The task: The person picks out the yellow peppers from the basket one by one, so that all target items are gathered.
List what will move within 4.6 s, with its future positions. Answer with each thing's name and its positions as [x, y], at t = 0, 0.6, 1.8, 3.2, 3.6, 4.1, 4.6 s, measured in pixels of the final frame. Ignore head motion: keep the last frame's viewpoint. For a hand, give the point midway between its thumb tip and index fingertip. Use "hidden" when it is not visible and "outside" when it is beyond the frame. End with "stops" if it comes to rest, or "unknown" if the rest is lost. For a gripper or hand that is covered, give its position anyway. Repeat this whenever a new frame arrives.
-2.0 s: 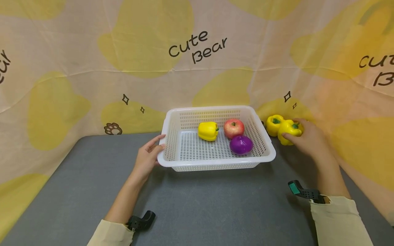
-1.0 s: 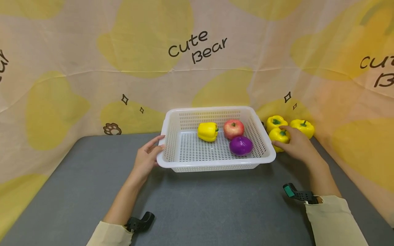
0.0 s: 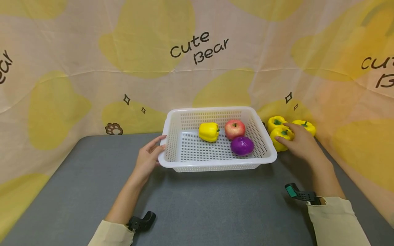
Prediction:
yellow bell pepper: [209, 133] [209, 133] [209, 133] [207, 140] [207, 142] [207, 138] [221, 134]
right hand: [278, 131] [265, 127] [205, 125] [201, 139] [201, 141] [202, 136] [220, 130]

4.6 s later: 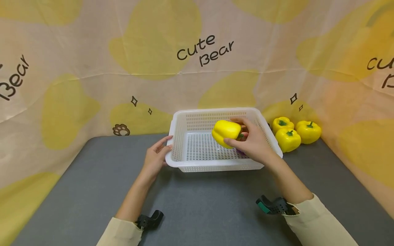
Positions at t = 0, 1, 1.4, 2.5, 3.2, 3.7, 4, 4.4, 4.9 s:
yellow bell pepper: [227, 134] [271, 119] [277, 117] [298, 117] [291, 121] [290, 122] [290, 122] [289, 122] [287, 123]
right hand: [226, 130] [275, 113] [283, 111] [300, 110] [294, 113] [293, 114] [293, 114] [292, 114] [289, 115]

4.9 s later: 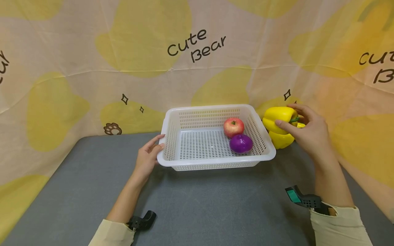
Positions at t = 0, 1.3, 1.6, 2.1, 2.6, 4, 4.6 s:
yellow bell pepper: [280, 120] [279, 121] [286, 121] [304, 124] [305, 128] [300, 134] [299, 134]
right hand: [282, 112] [281, 112] [288, 114] [304, 117] [304, 120] [300, 128] [299, 127]

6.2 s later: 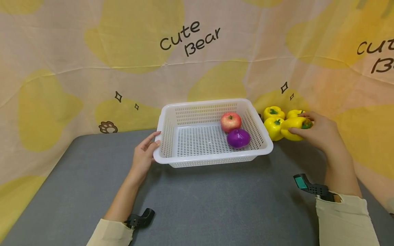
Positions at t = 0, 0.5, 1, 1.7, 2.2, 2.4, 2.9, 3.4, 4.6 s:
yellow bell pepper: [274, 128] [274, 128] [268, 125] [259, 119] stops
yellow bell pepper: [295, 128] [295, 129] [286, 131] [277, 137] [282, 137] stops
right hand: [294, 122] [295, 122] [283, 125] [269, 134] [277, 133] [277, 132] [280, 132] [276, 130] [277, 130]

